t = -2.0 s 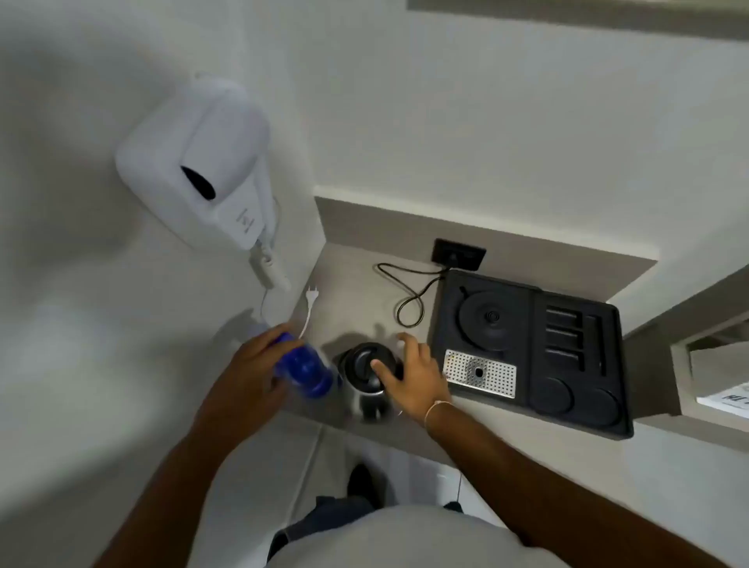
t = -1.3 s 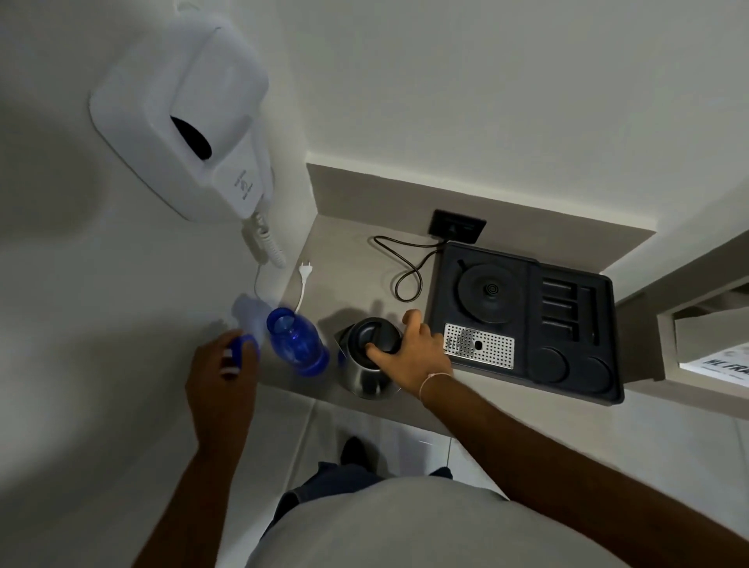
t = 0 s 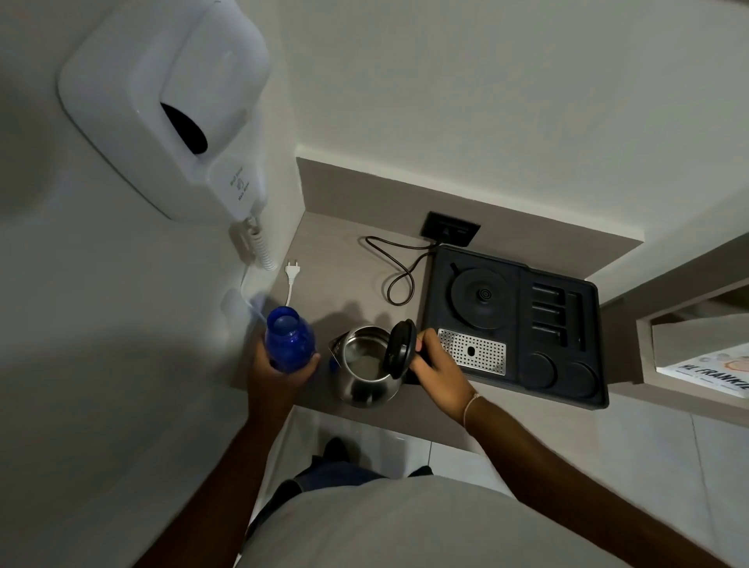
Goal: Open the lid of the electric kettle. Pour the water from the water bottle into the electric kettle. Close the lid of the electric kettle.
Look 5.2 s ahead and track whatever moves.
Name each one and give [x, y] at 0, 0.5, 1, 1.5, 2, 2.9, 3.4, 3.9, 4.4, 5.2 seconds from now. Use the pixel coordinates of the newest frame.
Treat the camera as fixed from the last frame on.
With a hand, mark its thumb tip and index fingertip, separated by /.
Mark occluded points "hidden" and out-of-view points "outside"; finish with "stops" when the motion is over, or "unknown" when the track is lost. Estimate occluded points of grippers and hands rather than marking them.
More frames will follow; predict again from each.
blue water bottle: [288, 344] [316, 367] [302, 405] [304, 412] [303, 422] [302, 416] [306, 390] [295, 349] [300, 335] [304, 349]
steel electric kettle with black lid: [369, 365] [375, 367] [377, 367] [376, 368] [376, 368] [376, 368] [377, 370] [367, 366] [372, 366] [406, 351]
left hand: [319, 363]/[289, 338] [325, 404]/[312, 341] [315, 436]/[297, 381] [319, 443]/[295, 390] [318, 453]/[296, 398] [316, 450]/[292, 395] [331, 426]/[304, 361] [319, 386]/[287, 328] [324, 362]/[297, 316] [300, 379]/[287, 358]
right hand: [403, 351]/[416, 356] [402, 353]/[416, 353] [402, 351]/[418, 354] [403, 351]/[417, 354] [403, 352]/[417, 353] [404, 353]/[417, 354] [397, 352]/[413, 354] [361, 353]/[395, 339] [386, 341]/[407, 358] [457, 323]/[461, 348]

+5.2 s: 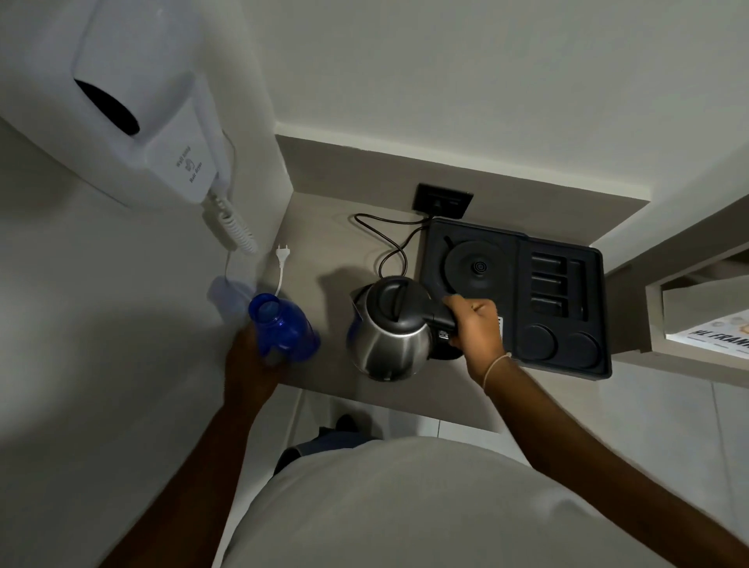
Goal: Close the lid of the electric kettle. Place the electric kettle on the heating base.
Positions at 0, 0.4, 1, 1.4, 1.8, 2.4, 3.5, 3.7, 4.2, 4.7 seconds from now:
blue bottle cap: [263, 347] [261, 351] [255, 305] [272, 311] stops
steel electric kettle with black lid: [392, 329] [451, 260] [494, 248] [492, 253] [491, 251] [490, 247] [483, 243] [485, 239] [486, 244] [486, 246]
left hand: [290, 361]/[277, 341] [270, 359]/[272, 365] [270, 326]/[242, 288] [281, 334]/[268, 289] [274, 335]/[266, 291] [271, 339]/[280, 291] [274, 330]/[271, 289] stops
right hand: [442, 299]/[446, 323] [517, 248]/[514, 261] [556, 240]/[558, 256] [552, 239]/[558, 255] [552, 237]/[559, 255] [551, 228]/[555, 247] [540, 218]/[537, 229] [545, 215]/[550, 226] [543, 221]/[549, 236] [543, 223]/[544, 239]

